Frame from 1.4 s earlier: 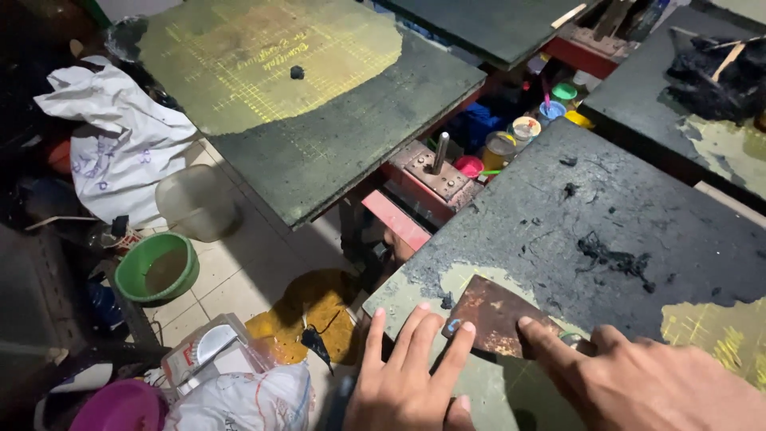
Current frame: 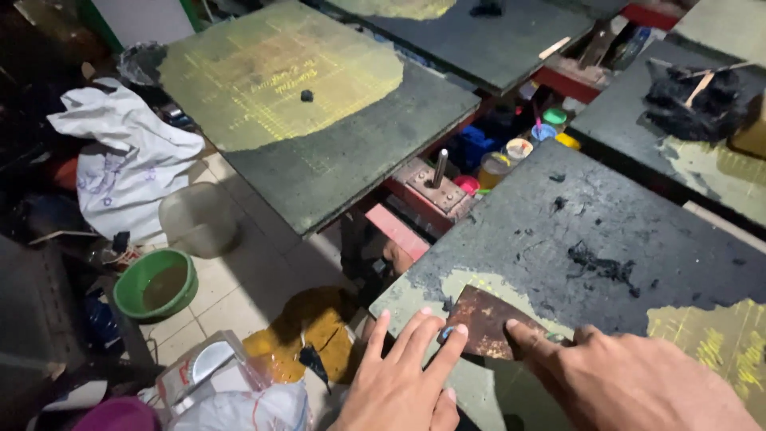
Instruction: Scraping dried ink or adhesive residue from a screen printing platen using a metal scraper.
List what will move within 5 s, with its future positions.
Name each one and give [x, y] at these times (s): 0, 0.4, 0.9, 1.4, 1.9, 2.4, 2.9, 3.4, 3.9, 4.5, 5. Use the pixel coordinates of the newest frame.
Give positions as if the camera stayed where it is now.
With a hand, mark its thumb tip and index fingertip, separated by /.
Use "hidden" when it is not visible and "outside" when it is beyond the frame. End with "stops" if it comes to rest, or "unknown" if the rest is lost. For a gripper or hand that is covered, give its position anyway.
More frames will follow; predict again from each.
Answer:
rusty metal scraper: [491, 323] [490, 323] [515, 300] [486, 318] [494, 316] [487, 325] [481, 324] [484, 320] [490, 322] [469, 318] [490, 313]
left hand: [446, 389]/[461, 330] [449, 385]/[460, 330] [439, 357]/[437, 281] [423, 324]/[445, 299] [420, 326]/[446, 287] [423, 324]/[446, 301] [428, 321]/[441, 297] [428, 330]/[441, 287] [426, 332]/[448, 302] [424, 326]/[441, 294] [424, 310]/[428, 261]
right hand: [532, 430]/[517, 337] [549, 394]/[506, 321] [567, 342]/[545, 296] [554, 373]/[501, 308] [549, 354]/[523, 316] [563, 377]/[510, 320] [535, 399]/[505, 318] [551, 350]/[531, 320] [558, 389]/[518, 315] [538, 371]/[501, 321] [556, 343]/[529, 303]

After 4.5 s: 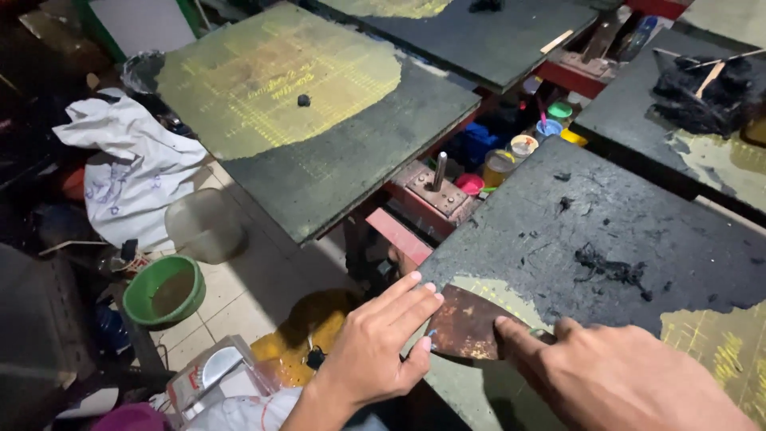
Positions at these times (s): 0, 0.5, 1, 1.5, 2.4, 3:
rusty metal scraper: [473, 324] [494, 319] [474, 333] [472, 334] [485, 336] [492, 334]
left hand: [426, 334]/[442, 300] [425, 318]/[430, 266] [449, 276]/[449, 284] [497, 230]/[516, 211] [496, 226]/[524, 193] [449, 261]/[446, 235]
right hand: [545, 381]/[506, 327] [563, 351]/[535, 309] [523, 363]/[513, 334] [525, 367]/[510, 339] [540, 383]/[528, 349] [561, 380]/[541, 323]

